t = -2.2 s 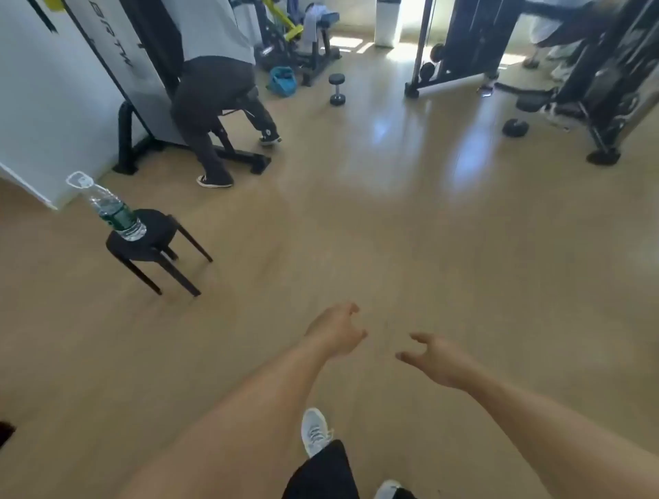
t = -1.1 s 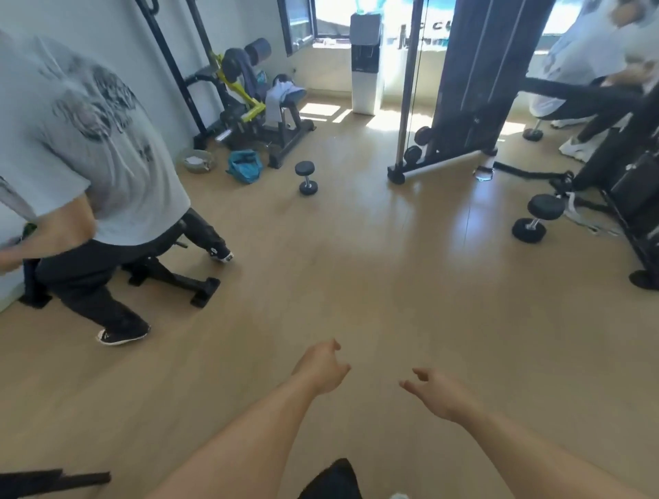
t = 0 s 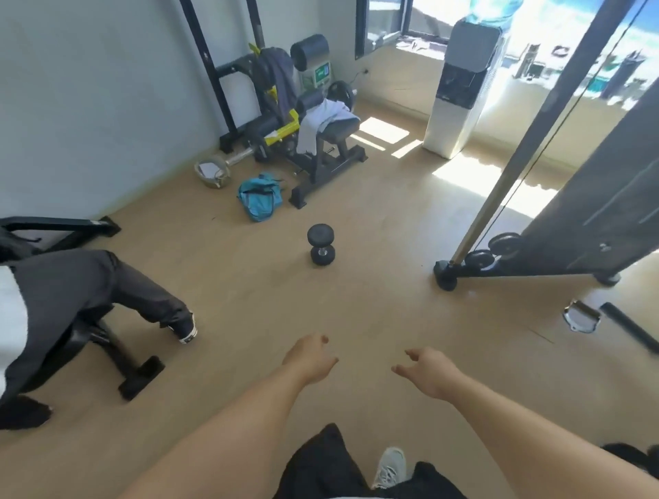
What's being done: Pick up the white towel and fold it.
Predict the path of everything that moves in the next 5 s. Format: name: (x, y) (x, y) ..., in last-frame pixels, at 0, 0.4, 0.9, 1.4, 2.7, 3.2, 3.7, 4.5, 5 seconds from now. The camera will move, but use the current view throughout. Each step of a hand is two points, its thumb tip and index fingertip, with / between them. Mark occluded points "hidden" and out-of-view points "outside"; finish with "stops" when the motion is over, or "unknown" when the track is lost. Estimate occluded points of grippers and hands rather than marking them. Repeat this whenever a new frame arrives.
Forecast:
white towel: (321, 117) (321, 117) (321, 117) (321, 117) (327, 110) (322, 109) (317, 134) (321, 137) (322, 140)
left hand: (336, 358)/(324, 341) (333, 250)/(321, 249) (311, 166)/(304, 167) (320, 128)/(316, 130) (326, 117)/(323, 112) (314, 112)/(310, 106) (305, 114)/(315, 122) (310, 128)/(303, 131) (318, 130)/(318, 134)
right hand: (392, 366)/(407, 351) (363, 251)/(371, 244) (338, 164)/(342, 162) (335, 122)/(336, 122) (331, 111)/(335, 106) (329, 89)/(329, 91) (315, 118)/(316, 119) (324, 128)/(334, 126) (320, 130)/(322, 130)

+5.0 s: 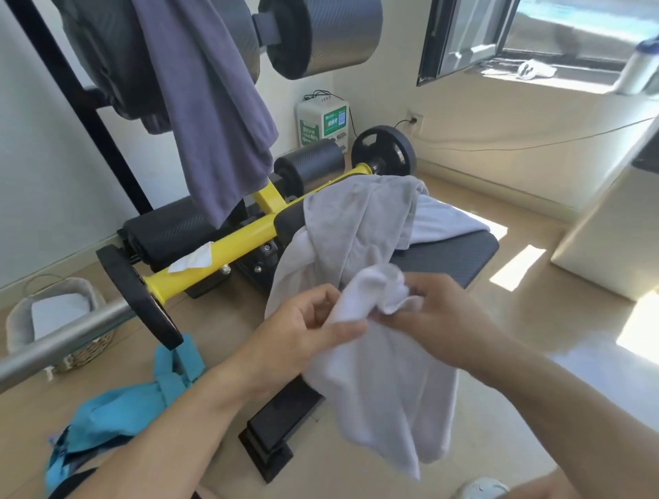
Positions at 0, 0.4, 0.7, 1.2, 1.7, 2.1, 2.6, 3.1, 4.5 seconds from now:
white towel: (383, 370) (377, 314) (366, 333) (382, 319) (358, 316) (341, 325) (346, 344) (387, 367) (368, 372)
left hand: (365, 325)/(356, 322) (366, 296)/(370, 279) (345, 285)/(339, 269) (313, 260)/(306, 266) (363, 290)/(336, 273) (332, 276)/(352, 281) (345, 277)/(352, 279) (350, 285)/(375, 290) (335, 282)/(340, 303)
right hand: (369, 308)/(377, 311) (378, 279)/(367, 264) (372, 294)/(370, 239) (407, 252)/(387, 262) (386, 298)/(389, 236) (362, 315)/(358, 289) (357, 298)/(364, 308) (369, 284)/(376, 298) (357, 331)/(381, 324)

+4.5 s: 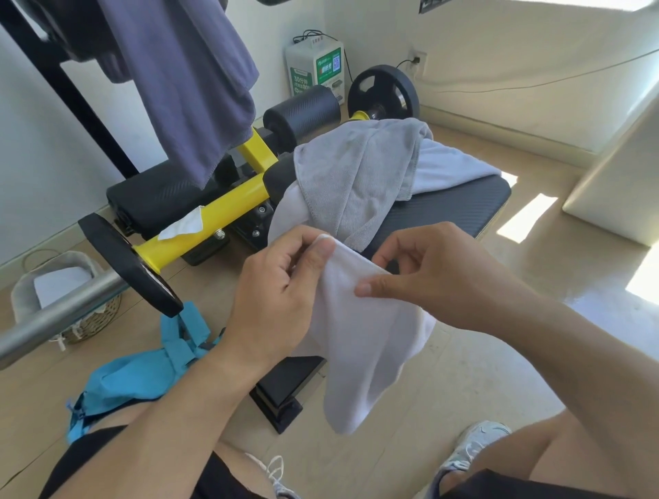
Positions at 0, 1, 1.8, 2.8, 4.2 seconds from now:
white towel: (360, 334) (344, 302) (362, 288) (358, 331) (339, 309)
left hand: (326, 237)/(334, 260) (224, 201)/(245, 219) (248, 209)/(260, 217) (364, 285)/(367, 264) (316, 242)/(323, 247)
right hand: (353, 289)/(380, 281) (401, 288)/(446, 271) (439, 213)/(453, 239) (358, 271)/(366, 271) (379, 283)/(393, 269)

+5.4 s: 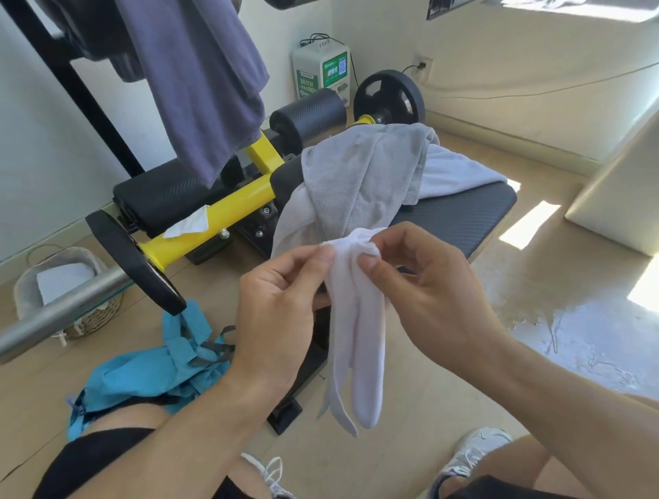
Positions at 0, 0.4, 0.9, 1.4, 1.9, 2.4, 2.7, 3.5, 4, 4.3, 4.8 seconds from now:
white towel: (355, 324) (340, 283) (356, 298) (350, 322) (361, 324) (356, 328) (356, 304) (307, 367) (311, 326) (350, 353) (316, 316)
left hand: (328, 246)/(345, 250) (192, 208)/(210, 217) (292, 230)/(303, 245) (337, 256)/(347, 269) (340, 261)/(357, 271) (346, 249)/(341, 272) (320, 239)/(317, 256) (339, 288)/(298, 300) (323, 292)/(320, 251) (340, 305)/(344, 252) (311, 268)/(302, 227)
right hand: (363, 253)/(367, 262) (452, 195)/(454, 203) (421, 225)/(422, 234) (350, 279)/(358, 246) (351, 291)/(376, 273) (368, 314)/(381, 274) (395, 276)/(411, 263) (329, 442)/(325, 403) (346, 326)/(339, 266) (340, 343)/(348, 315) (337, 334)/(368, 331)

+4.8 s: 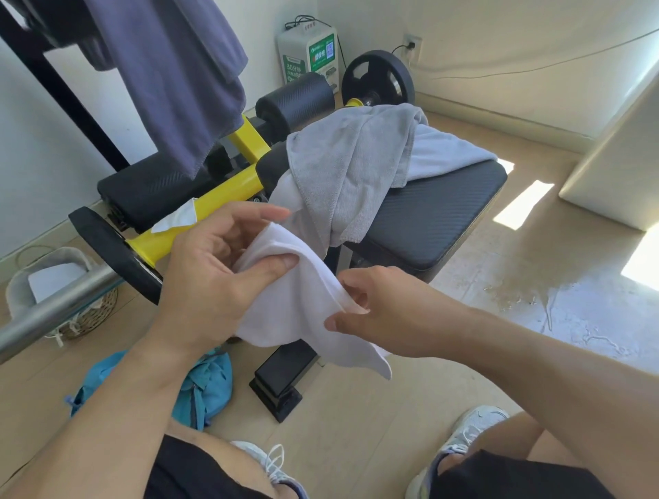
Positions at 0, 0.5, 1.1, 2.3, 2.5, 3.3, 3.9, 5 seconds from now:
white towel: (304, 303) (357, 327) (348, 336) (363, 354) (373, 333) (370, 346) (360, 344) (370, 391)
left hand: (296, 255)/(284, 213) (313, 274)/(298, 233) (308, 291)/(304, 307) (361, 276)/(369, 272) (358, 271)/(365, 266) (340, 257)/(359, 292) (355, 274)/(367, 280) (346, 258)/(346, 281)
right hand: (327, 321)/(357, 316) (341, 279)/(347, 290) (394, 337)/(398, 315) (365, 293)/(383, 255) (367, 280)/(374, 262) (346, 280)/(356, 268) (338, 303)/(345, 291) (417, 394)/(419, 375)

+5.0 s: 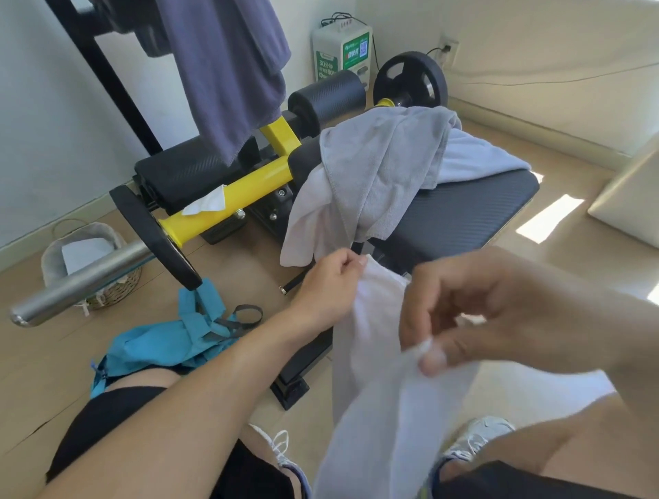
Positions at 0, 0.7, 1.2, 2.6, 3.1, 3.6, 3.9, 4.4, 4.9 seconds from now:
white towel: (389, 381) (383, 329) (391, 314) (383, 287) (365, 314) (370, 319) (368, 307) (369, 251) (358, 311)
left hand: (371, 253)/(369, 276) (386, 238)/(384, 247) (405, 279)/(378, 261) (352, 236)/(346, 231) (382, 255)/(376, 245) (374, 259)/(370, 252) (359, 242)/(341, 237) (249, 195)/(242, 199) (305, 217)/(291, 224)
right hand: (442, 383)/(445, 366) (374, 267)/(387, 263) (381, 262)/(399, 255) (413, 283)/(468, 268) (383, 263)/(384, 273) (389, 278)/(380, 252) (394, 265)/(407, 258) (471, 201)/(495, 204) (434, 247)/(421, 235)

